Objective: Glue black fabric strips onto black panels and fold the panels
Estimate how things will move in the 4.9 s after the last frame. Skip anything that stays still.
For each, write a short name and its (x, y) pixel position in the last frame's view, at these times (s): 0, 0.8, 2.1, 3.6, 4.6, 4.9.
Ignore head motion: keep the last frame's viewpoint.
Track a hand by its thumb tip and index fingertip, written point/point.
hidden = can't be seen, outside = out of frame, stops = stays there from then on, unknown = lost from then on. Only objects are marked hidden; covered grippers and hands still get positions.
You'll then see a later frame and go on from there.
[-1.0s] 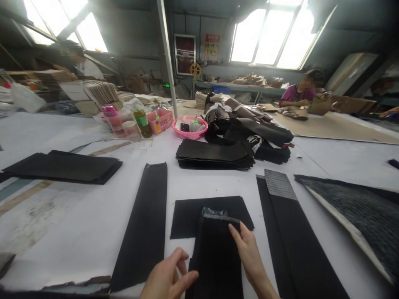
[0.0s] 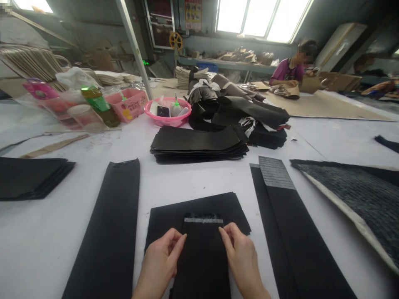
left hand: (187, 235)/(183, 249) (186, 231)/(180, 248) (187, 230)/(180, 248) (185, 229)/(180, 244) (185, 230)/(180, 244) (183, 233)/(179, 240)

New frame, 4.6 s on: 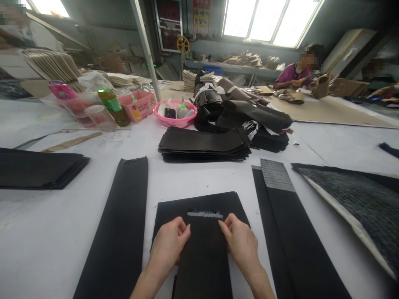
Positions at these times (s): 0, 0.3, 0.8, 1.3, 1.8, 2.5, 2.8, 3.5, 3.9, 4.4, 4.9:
black fabric strip with grey edge: (203, 258) (203, 259) (204, 258) (204, 256) (201, 260) (202, 261) (202, 263) stops
left hand: (189, 224)/(184, 236) (187, 226)/(184, 233) (185, 226)/(184, 226) (186, 224)/(190, 219) (186, 221)/(193, 217) (191, 213)/(200, 203) (198, 216)/(204, 213) (197, 219)/(205, 211) (198, 220)/(204, 213) (197, 221)/(207, 213) (197, 221)/(208, 213)
right hand: (223, 220)/(227, 229) (222, 220)/(227, 228) (222, 220)/(228, 230) (222, 219)/(227, 230) (215, 218)/(213, 213) (212, 214)/(211, 213) (211, 214)/(211, 216) (212, 215)/(208, 217) (212, 218)/(206, 216) (215, 220)/(212, 219) (219, 219)/(216, 219)

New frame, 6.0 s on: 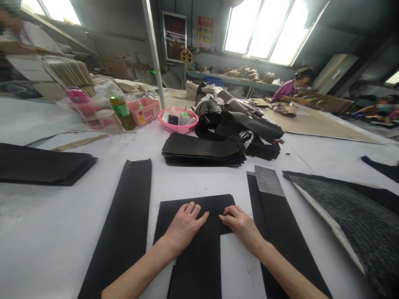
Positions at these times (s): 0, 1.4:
left hand: (196, 219)/(208, 212) (189, 217)/(195, 212)
right hand: (225, 220)/(221, 219) (211, 217)/(198, 212)

